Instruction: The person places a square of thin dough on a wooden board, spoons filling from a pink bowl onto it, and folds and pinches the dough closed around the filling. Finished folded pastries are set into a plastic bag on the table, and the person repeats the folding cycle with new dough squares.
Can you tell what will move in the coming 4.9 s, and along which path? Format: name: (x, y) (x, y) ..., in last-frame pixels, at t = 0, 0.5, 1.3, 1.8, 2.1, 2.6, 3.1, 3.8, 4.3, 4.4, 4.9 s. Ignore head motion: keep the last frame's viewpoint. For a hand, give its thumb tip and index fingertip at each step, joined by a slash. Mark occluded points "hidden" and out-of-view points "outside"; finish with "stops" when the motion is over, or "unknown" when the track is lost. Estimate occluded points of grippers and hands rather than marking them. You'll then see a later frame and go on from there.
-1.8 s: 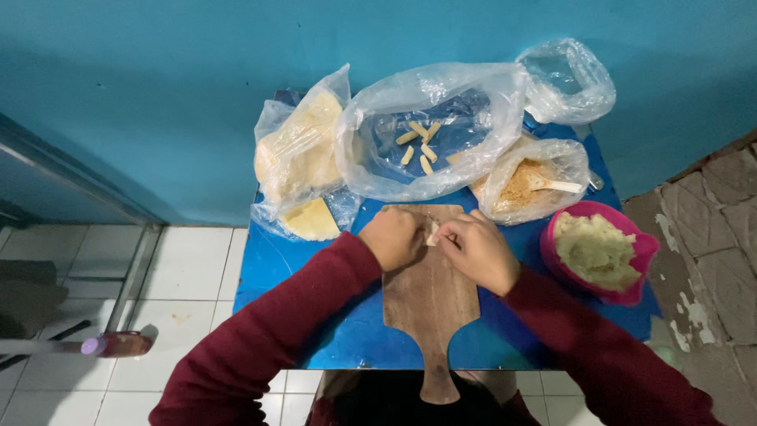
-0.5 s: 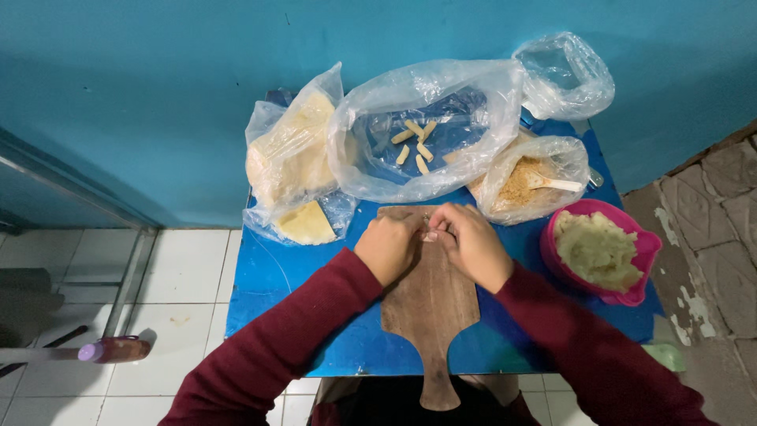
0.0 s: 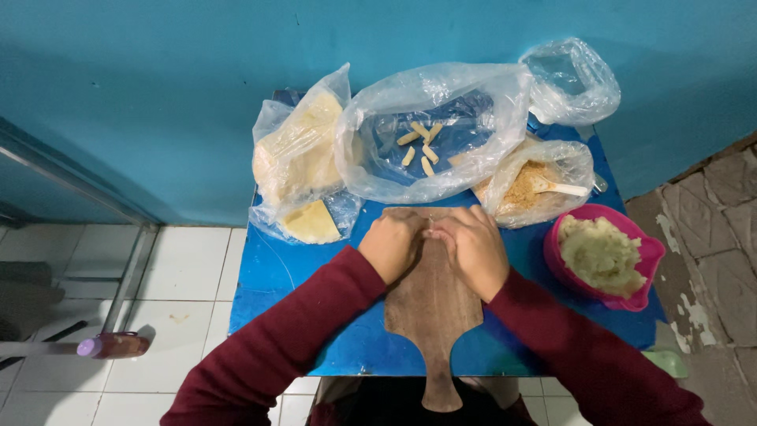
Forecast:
small rolled pastry: (426, 231) (428, 227) (427, 192) (419, 137) stops
stack of thin dough sheets: (311, 222) (311, 222) (311, 222) (314, 219) (315, 218) (382, 221) (429, 228) (426, 227) (384, 197) (397, 200) (422, 225)
thin dough sheet: hidden hidden hidden hidden hidden hidden hidden (483, 199) (428, 237) stops
left hand: (422, 234)/(423, 226) (419, 226)/(423, 221) (410, 206)/(411, 193) (336, 205)/(330, 208) (304, 224)/(297, 198) (379, 214)/(377, 210) (415, 236)/(433, 219) (410, 240)/(422, 219) (372, 224)/(382, 190) (381, 228)/(393, 191) (423, 240)/(433, 220)
right hand: (436, 233)/(436, 226) (440, 230)/(436, 221) (459, 218)/(462, 197) (468, 224)/(474, 211) (455, 231)/(457, 217) (443, 242)/(445, 229) (434, 249)/(432, 239) (521, 189)/(510, 182) (426, 256)/(426, 250) (421, 264)/(425, 249) (441, 242)/(438, 230)

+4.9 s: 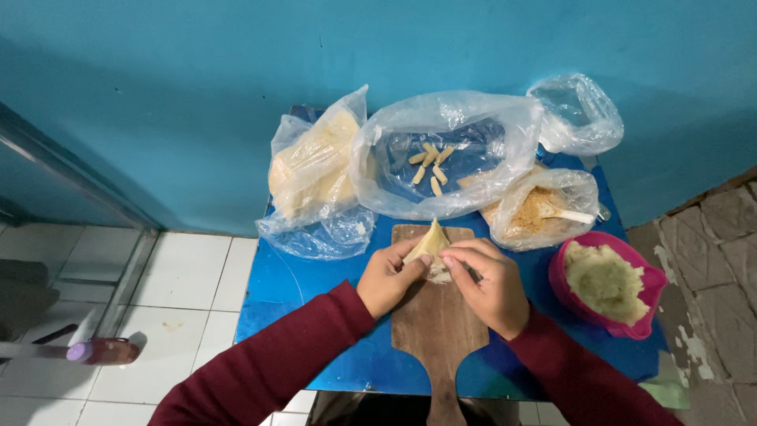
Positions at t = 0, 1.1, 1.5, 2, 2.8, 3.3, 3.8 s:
stack of thin dough sheets: (429, 244) (402, 230) (409, 235) (432, 243) (435, 282) (444, 328) (445, 348)
left hand: (427, 259)/(438, 240) (395, 227)/(403, 222) (406, 234)/(413, 229) (417, 259)/(432, 231) (430, 290)/(443, 266) (430, 341)/(439, 318) (437, 370)/(439, 350)
right hand: (446, 261)/(444, 250) (444, 285)/(447, 281) (429, 297)/(435, 282) (439, 268)/(446, 251) (482, 280)/(487, 275) (447, 348)/(454, 337) (450, 364)/(453, 354)

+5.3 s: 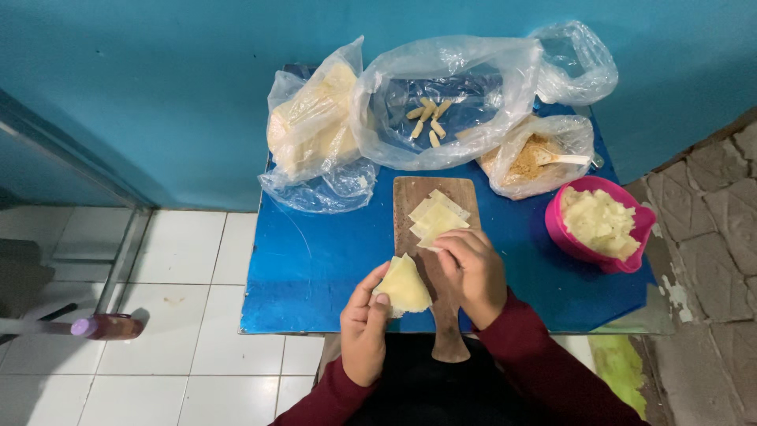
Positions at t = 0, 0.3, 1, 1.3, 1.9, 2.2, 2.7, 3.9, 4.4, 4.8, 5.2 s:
stack of thin dough sheets: (403, 286) (405, 285) (409, 284) (383, 272) (424, 285) (456, 309) (454, 306) (432, 292) (370, 273) (375, 278) (397, 281)
thin dough sheet: hidden hidden (459, 264) (441, 247) stops
thin dough sheet: hidden hidden hidden hidden hidden hidden hidden (467, 291) (475, 251) (450, 256) (455, 263)
left hand: (384, 296)/(388, 265) (390, 294)/(393, 263) (401, 294)/(394, 260) (377, 282)/(365, 249) (408, 291)/(399, 244) (442, 365)/(430, 287) (439, 305)/(439, 270) (410, 289)/(411, 293) (348, 274)/(351, 282) (365, 282)/(351, 272) (393, 288)/(377, 258)
right hand: (442, 250)/(438, 243) (431, 269)/(435, 238) (483, 261)/(475, 258) (446, 262)/(442, 250) (445, 283)/(447, 240) (450, 327)/(453, 301) (472, 301)/(464, 291) (492, 284)/(481, 279) (480, 265)/(483, 258) (441, 282)/(440, 271) (437, 293)/(443, 266)

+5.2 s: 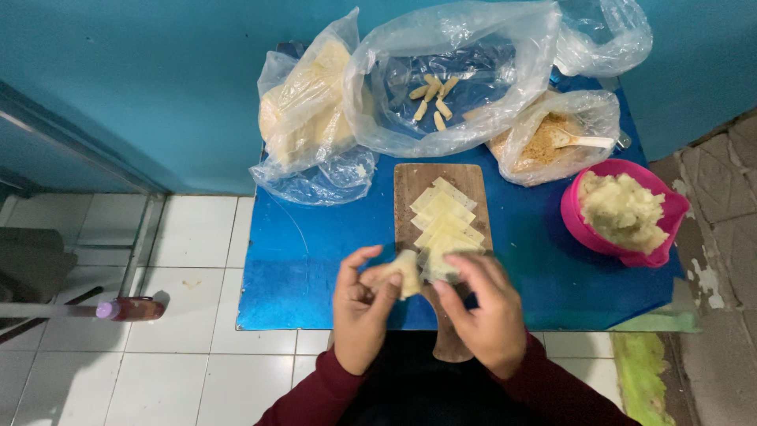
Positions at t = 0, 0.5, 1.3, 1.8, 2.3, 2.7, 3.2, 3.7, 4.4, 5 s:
stack of thin dough sheets: (400, 273) (449, 267) stops
thin dough sheet: (453, 252) (453, 252) (453, 252) (453, 252) (463, 263) (463, 263) (470, 266) stops
left hand: (397, 279)/(380, 248) (439, 280)/(418, 228) (419, 276)/(416, 243) (419, 273)/(414, 238) (415, 283)/(431, 244) (415, 281)/(430, 241) (409, 279)/(409, 251) (448, 301)/(442, 258) (455, 264)/(436, 196) (448, 281)/(424, 202)
right hand: (443, 286)/(449, 258) (464, 266)/(473, 234) (488, 265)/(467, 233) (466, 256)/(462, 226) (464, 249)/(471, 243) (469, 253)/(474, 251) (557, 250)/(593, 215) (571, 236)/(585, 217) (556, 227)/(593, 210) (480, 245)/(441, 232)

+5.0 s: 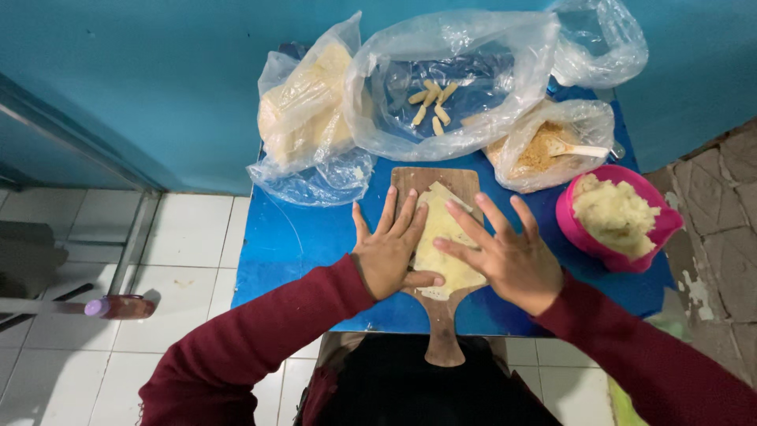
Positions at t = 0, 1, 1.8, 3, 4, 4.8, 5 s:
right hand: (475, 250)/(436, 237) (480, 203)/(451, 176) (475, 193)/(454, 167) (511, 248)/(470, 222) (484, 281)/(436, 260) (504, 286)/(451, 264) (508, 268)/(484, 251)

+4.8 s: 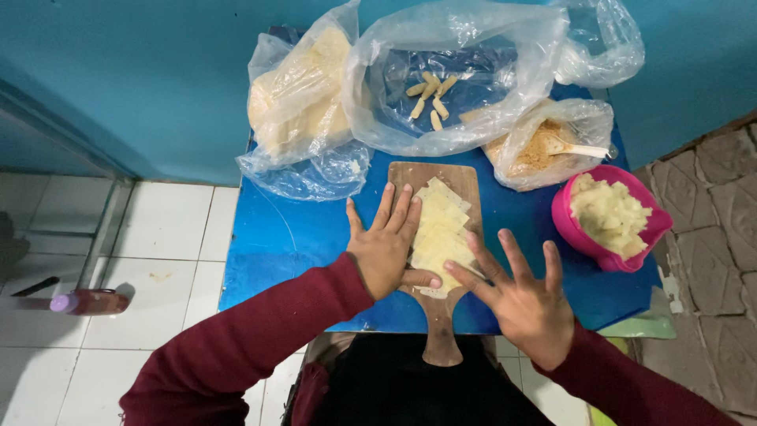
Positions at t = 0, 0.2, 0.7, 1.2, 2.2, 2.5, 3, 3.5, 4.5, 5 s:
left hand: (440, 288)/(411, 197) (437, 287)/(411, 197) (436, 286)/(410, 198) (434, 285)/(408, 196) (424, 284)/(400, 195) (420, 284)/(397, 195) (421, 286)/(397, 196) (423, 286)/(398, 197) (427, 287)/(403, 199) (423, 282)/(400, 194)
right hand: (496, 283)/(444, 261) (501, 265)/(478, 248) (473, 223)/(466, 217) (475, 217)/(463, 198) (534, 262)/(578, 228) (569, 273)/(590, 244) (579, 283)/(594, 258) (562, 294)/(588, 251) (496, 304)/(460, 277) (551, 142)/(556, 132)

